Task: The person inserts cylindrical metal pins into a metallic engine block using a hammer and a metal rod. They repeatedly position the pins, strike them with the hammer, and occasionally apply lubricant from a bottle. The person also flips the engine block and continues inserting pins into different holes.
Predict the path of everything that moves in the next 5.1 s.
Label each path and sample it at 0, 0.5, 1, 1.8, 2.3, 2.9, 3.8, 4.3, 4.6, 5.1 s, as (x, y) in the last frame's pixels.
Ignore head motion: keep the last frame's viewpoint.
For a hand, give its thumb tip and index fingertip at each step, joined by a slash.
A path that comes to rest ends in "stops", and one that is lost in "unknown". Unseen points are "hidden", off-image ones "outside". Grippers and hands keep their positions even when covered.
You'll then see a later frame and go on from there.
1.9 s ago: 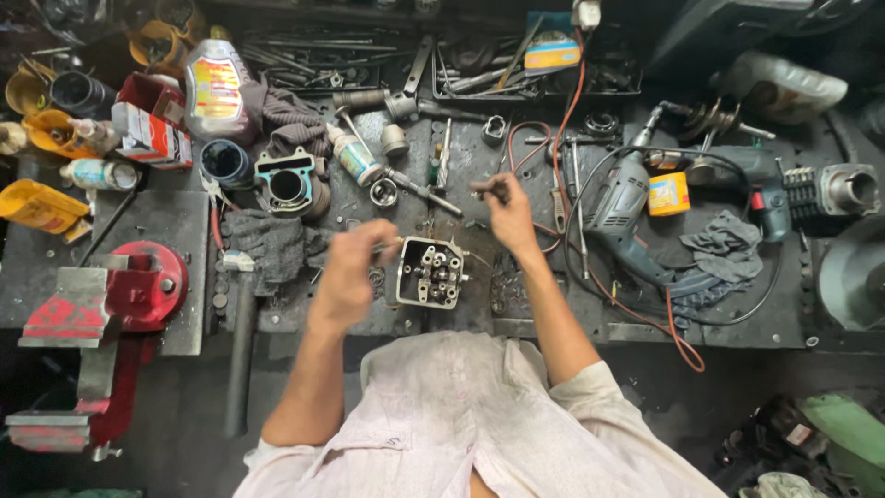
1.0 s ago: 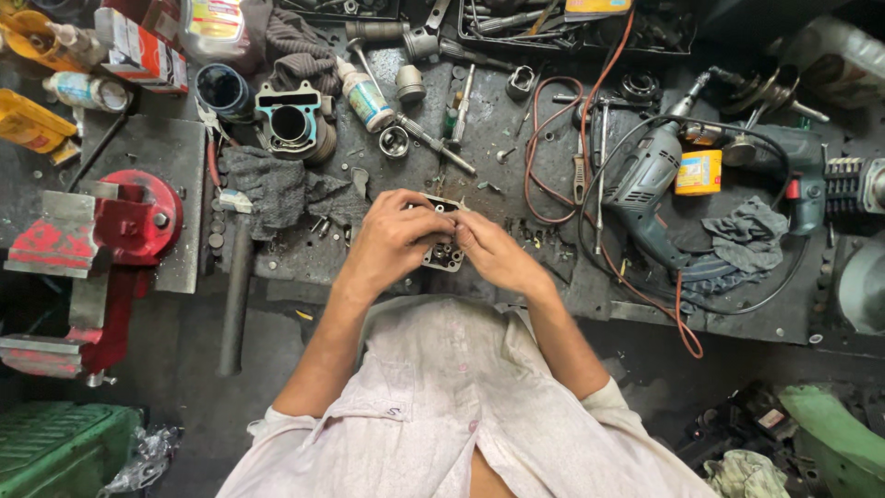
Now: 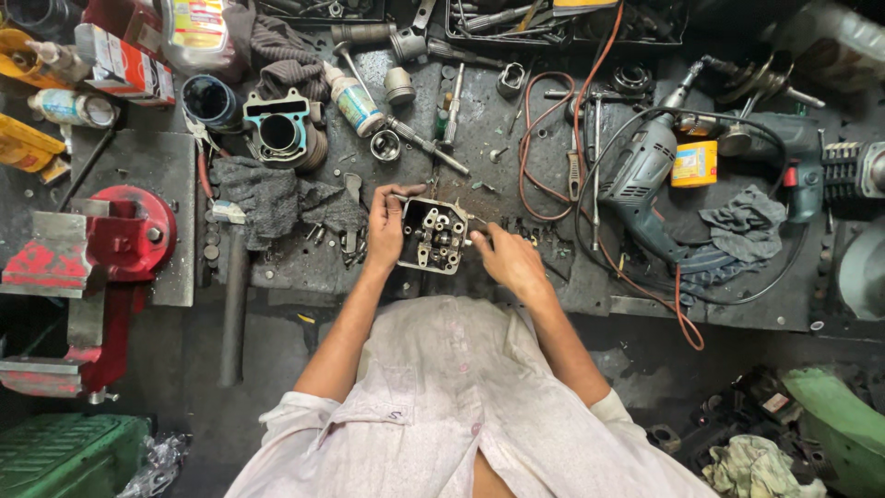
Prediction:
small cylindrical metal pin: (400, 198) (402, 211) (437, 207) hidden hidden hidden hidden hidden hidden hidden
left hand: (395, 182)/(408, 184) (397, 199)/(411, 199) (426, 208)/(431, 194) (439, 225)/(449, 217) (436, 196)/(450, 194) (422, 220)/(443, 218) (443, 210)/(441, 201) (442, 212)/(447, 195) (455, 197)/(455, 195) (453, 196)/(452, 193)
right hand: (474, 235)/(485, 236) (470, 243)/(473, 243) (466, 252)/(467, 241) stops

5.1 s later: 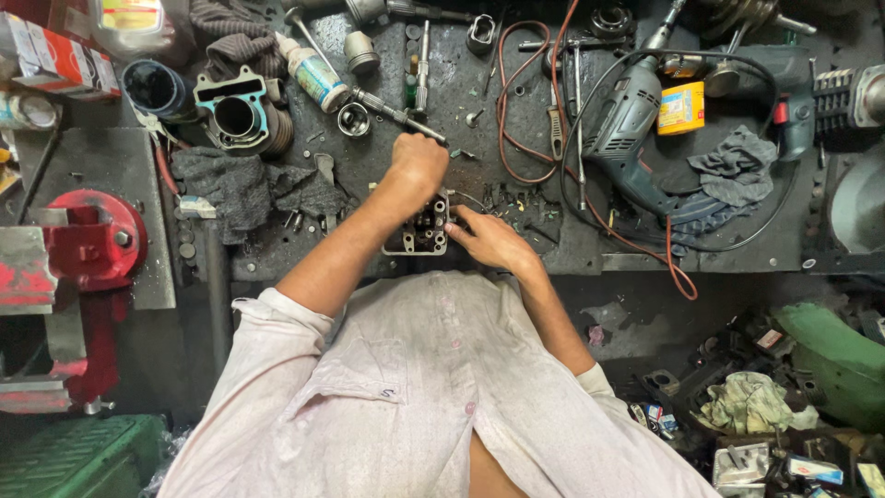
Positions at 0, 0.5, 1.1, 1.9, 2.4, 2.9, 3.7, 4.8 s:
left hand: (432, 167)/(431, 165) (417, 185)/(423, 179) (415, 187)/(416, 171) (413, 194)/(418, 170) (421, 181)/(420, 177) (413, 194)/(416, 171) (385, 191)/(381, 174) (367, 183)/(359, 169)
right hand: (446, 227)/(450, 210) (446, 227)/(449, 210) (445, 227)/(449, 209) (437, 226)/(442, 213) (436, 226)/(444, 212) (439, 229)/(443, 214) (452, 219)/(447, 209) (453, 196)/(463, 193)

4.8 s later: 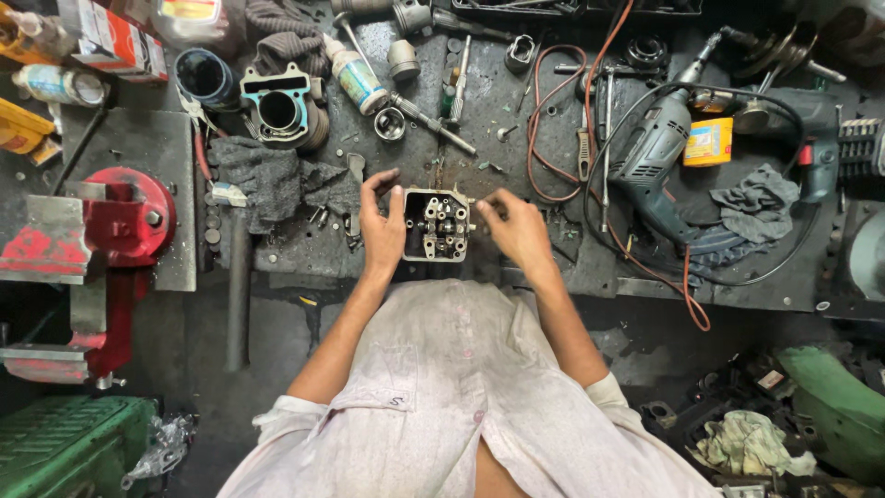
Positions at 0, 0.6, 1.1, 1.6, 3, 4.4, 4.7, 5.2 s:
thick metal rod punch: (472, 26) (472, 26) (472, 26) (467, 24) (508, 150) (460, 163) stops
left hand: (397, 186)/(390, 172) (398, 183)/(393, 172) (373, 196)/(369, 189) (382, 181)/(380, 173) (456, 190)/(466, 164) (407, 192)/(412, 182) (407, 192)/(414, 182) (444, 188)/(441, 156)
right hand: (479, 206)/(488, 205) (446, 118)/(471, 120) (454, 147)/(466, 131) (456, 27)/(464, 23) (569, 133)/(557, 121) (463, 151)/(465, 127) (460, 154)/(465, 129) (455, 158)/(468, 128)

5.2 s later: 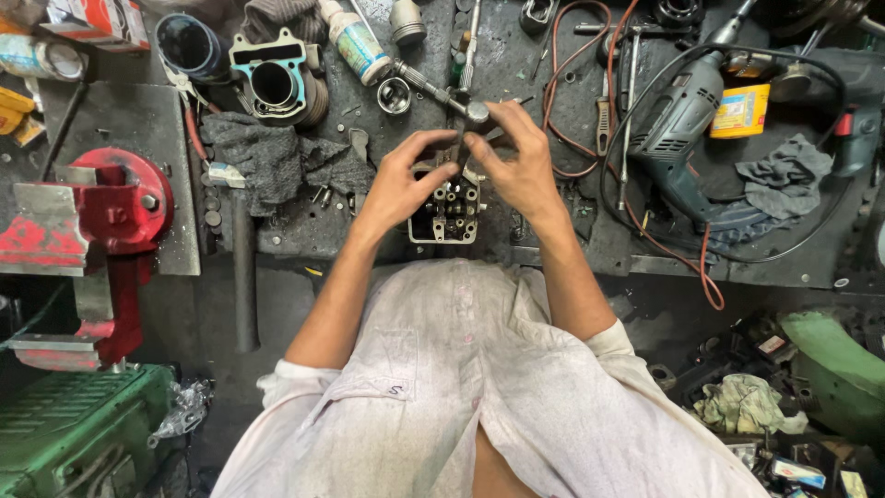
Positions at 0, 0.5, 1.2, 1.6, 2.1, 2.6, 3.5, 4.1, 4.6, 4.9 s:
thick metal rod punch: (469, 140) (467, 133) (468, 136) (469, 138) (465, 140) (457, 149) (411, 83) (385, 201) (406, 203) (398, 208)
left hand: (454, 170)/(451, 134) (462, 145)/(465, 117) (469, 148)/(470, 124) (478, 138)/(487, 115) (466, 141)/(486, 120) (464, 142)/(480, 128) (414, 93)/(436, 73) (416, 207)/(390, 195) (447, 227)/(404, 197) (438, 231)/(403, 204)
right hand: (466, 138)/(481, 104) (499, 159)/(494, 143) (502, 175)/(495, 164) (501, 177)/(495, 167) (514, 120)/(511, 100) unknown

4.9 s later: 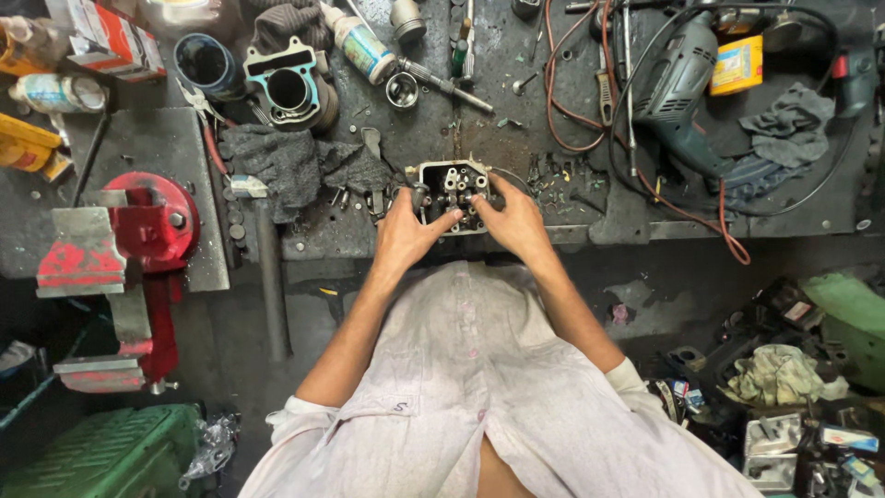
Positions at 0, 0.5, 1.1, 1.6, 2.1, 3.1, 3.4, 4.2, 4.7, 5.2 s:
thick metal rod punch: (416, 199) (421, 200) (416, 204) (284, 187) (292, 215) (272, 316) (328, 287) (422, 202) (403, 179) (452, 104)
hammer with dark handle: (268, 266) (268, 266) (268, 266) (268, 266) (268, 266) (289, 248) (350, 198) outside (748, 222) (736, 198)
dark grey rag: (288, 166) (288, 166) (288, 166) (299, 158) (337, 164) stops
left hand: (458, 216)/(420, 196) (463, 217)/(420, 200) (460, 215)/(417, 197) (305, 168)/(270, 173) (324, 196)/(286, 204) (307, 289)/(281, 303) (372, 254)/(340, 272) (452, 202)/(431, 209) (441, 176)/(419, 188) (486, 87)/(472, 105)
right hand: (475, 198)/(490, 171) (480, 198)/(492, 171) (489, 202)/(489, 171) (519, 192)/(507, 182) (524, 172)/(509, 166) (482, 163)/(469, 160) (440, 219)/(424, 189) (819, 192)/outside (696, 198)/(713, 199) (682, 190)/(695, 188)

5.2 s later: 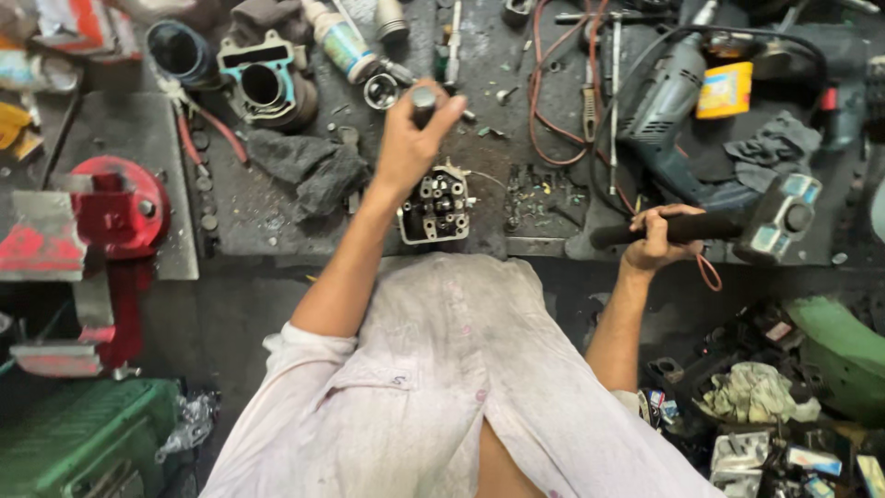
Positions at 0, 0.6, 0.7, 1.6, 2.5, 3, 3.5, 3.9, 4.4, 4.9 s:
thick metal rod punch: (423, 113) (445, 120) (444, 120) (439, 126) (441, 126) (441, 126) (440, 125) (442, 127) stops
hammer with dark handle: (709, 225) (687, 212) (681, 200) (593, 164) (554, 149) (557, 145) (565, 163) (576, 203) (581, 227) (576, 222)
left hand: (458, 99)/(444, 116) (481, 105)/(463, 121) (480, 106)/(462, 122) (471, 123)/(452, 140) (473, 125)/(456, 140) (471, 120)/(458, 138) (468, 124)/(459, 140) (470, 118)/(461, 136) (461, 167)/(444, 120) (465, 237)/(419, 157)
right hand: (657, 213)/(670, 212) (639, 212)/(655, 204) (626, 210)/(642, 202) (544, 154)/(514, 120) (495, 118)/(476, 104) (498, 121)/(477, 106) (512, 129)/(487, 113) (544, 170)/(541, 150) (564, 214)/(587, 183) (469, 110)/(459, 98)

